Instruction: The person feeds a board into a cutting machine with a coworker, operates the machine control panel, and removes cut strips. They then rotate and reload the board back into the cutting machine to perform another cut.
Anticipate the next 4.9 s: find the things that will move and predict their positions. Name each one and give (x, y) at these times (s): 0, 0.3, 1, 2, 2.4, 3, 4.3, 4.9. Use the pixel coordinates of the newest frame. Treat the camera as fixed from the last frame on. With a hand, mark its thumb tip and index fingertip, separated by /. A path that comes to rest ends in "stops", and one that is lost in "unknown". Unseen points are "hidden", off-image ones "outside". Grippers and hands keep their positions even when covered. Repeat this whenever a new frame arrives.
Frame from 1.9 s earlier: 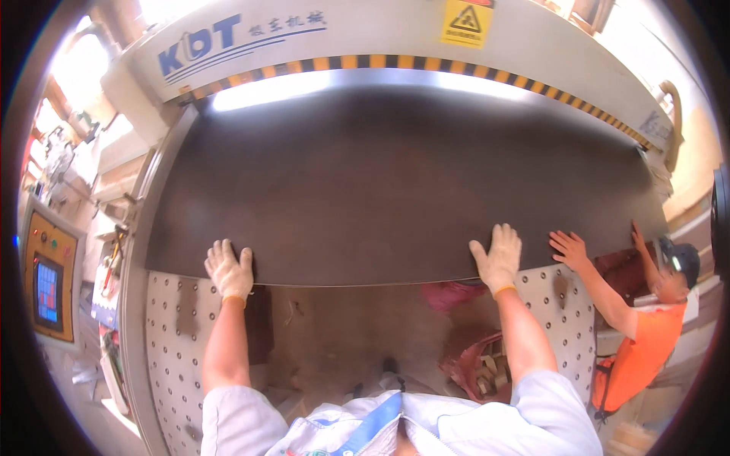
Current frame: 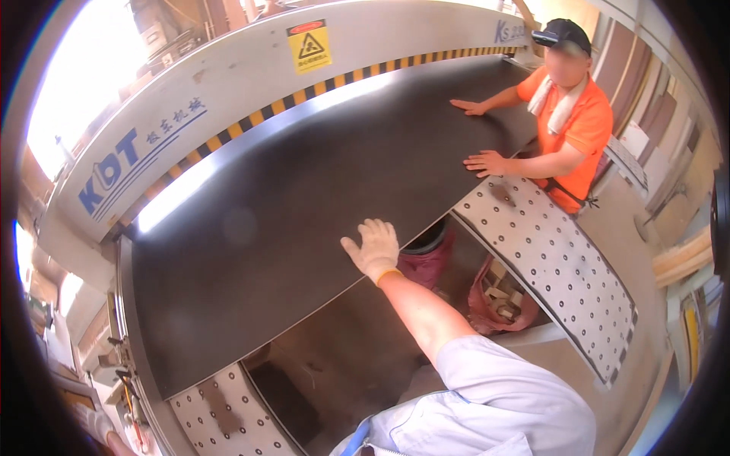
large dark board: (306, 203) (307, 198) (315, 199) (317, 200) (318, 199) (318, 200) (318, 199) (342, 180)

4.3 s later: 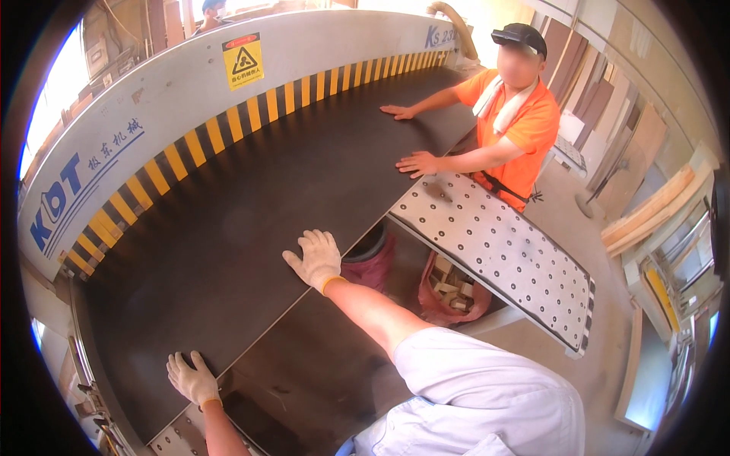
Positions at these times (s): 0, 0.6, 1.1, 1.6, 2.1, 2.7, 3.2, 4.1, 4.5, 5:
large dark board: (258, 214) (281, 193) (289, 183) (297, 183) (261, 200) (240, 217) (247, 214) (240, 221) stops
left hand: (192, 355)/(176, 355) (211, 354)/(184, 354) (233, 353)/(216, 344) (229, 352)/(218, 344) (234, 346)/(224, 340) (238, 347)/(217, 336) (239, 348)/(218, 338) (239, 347)/(216, 337) (238, 346)/(216, 337) (234, 343)/(216, 336)
right hand: (287, 253)/(301, 239) (295, 284)/(295, 250) (350, 225)/(342, 209) (353, 225)/(349, 213) stops

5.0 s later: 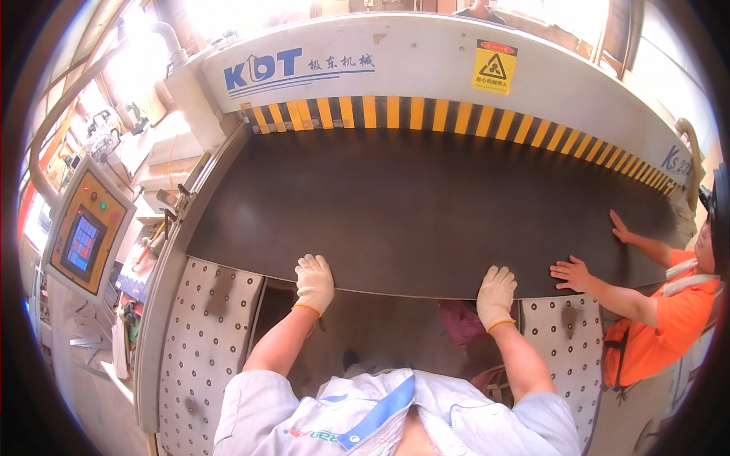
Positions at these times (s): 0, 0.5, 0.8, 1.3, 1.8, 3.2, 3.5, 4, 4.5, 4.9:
large dark board: (411, 199) (420, 203) (431, 202) (455, 199) (456, 203) (382, 158) (379, 142) (387, 140) (401, 139) (423, 149)
left hand: (321, 273)/(315, 256) (320, 273)/(317, 264) (320, 270)/(317, 263) (314, 279)/(311, 273) (310, 283)/(310, 268) (339, 193)/(323, 182) (348, 171)/(332, 161) (354, 145)/(339, 138) (362, 132)/(348, 132) (345, 133)/(339, 133)
right hand: (491, 282)/(497, 268) (489, 284)/(496, 272) (491, 281)/(497, 273) (487, 293)/(494, 282) (484, 294)/(493, 279) (481, 203)/(500, 195) (479, 179)/(501, 179) (474, 156)/(495, 158) (470, 139)/(488, 142) (457, 133)/(471, 140)

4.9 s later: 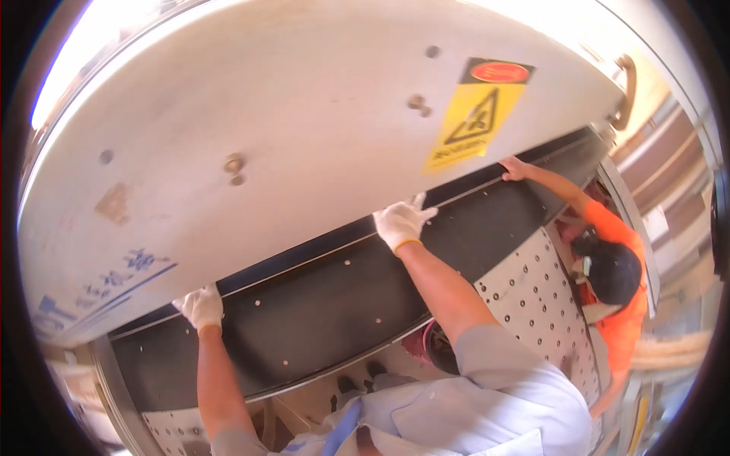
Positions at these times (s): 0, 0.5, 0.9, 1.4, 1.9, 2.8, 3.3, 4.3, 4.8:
large dark board: (325, 242) (325, 231) (339, 211) (305, 223) (308, 226) (313, 232) (293, 247) hidden hidden
left hand: (204, 281)/(197, 279) (204, 269)/(185, 267) (210, 262)/(189, 260) (191, 398)/(170, 386) unknown
right hand: (372, 200)/(393, 195) (373, 197)/(397, 188) (339, 250)/(378, 225) (332, 239)/(373, 221) (363, 228)/(395, 224) (332, 238)/(370, 222) (330, 241)/(367, 231) unknown

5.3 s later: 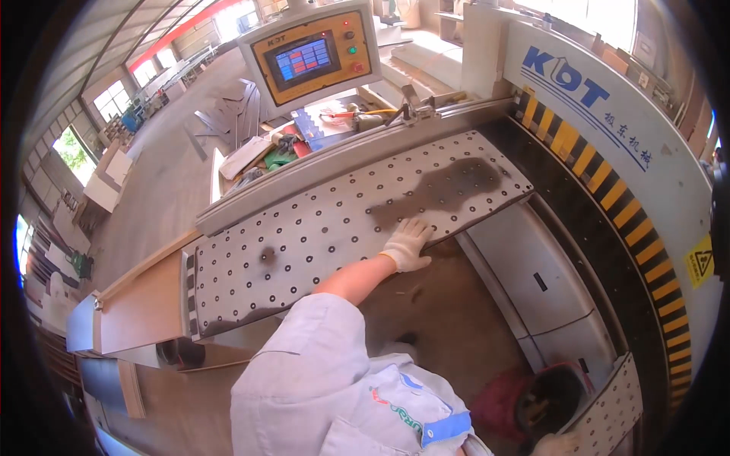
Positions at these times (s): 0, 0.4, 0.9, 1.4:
left hand: (427, 260)/(431, 229) (434, 240)/(438, 213) (444, 234)/(451, 200) (448, 236)/(451, 199)
right hand: (552, 436)/(574, 434) (537, 441)/(568, 437) (543, 441)/(568, 439) (546, 439)/(568, 437)

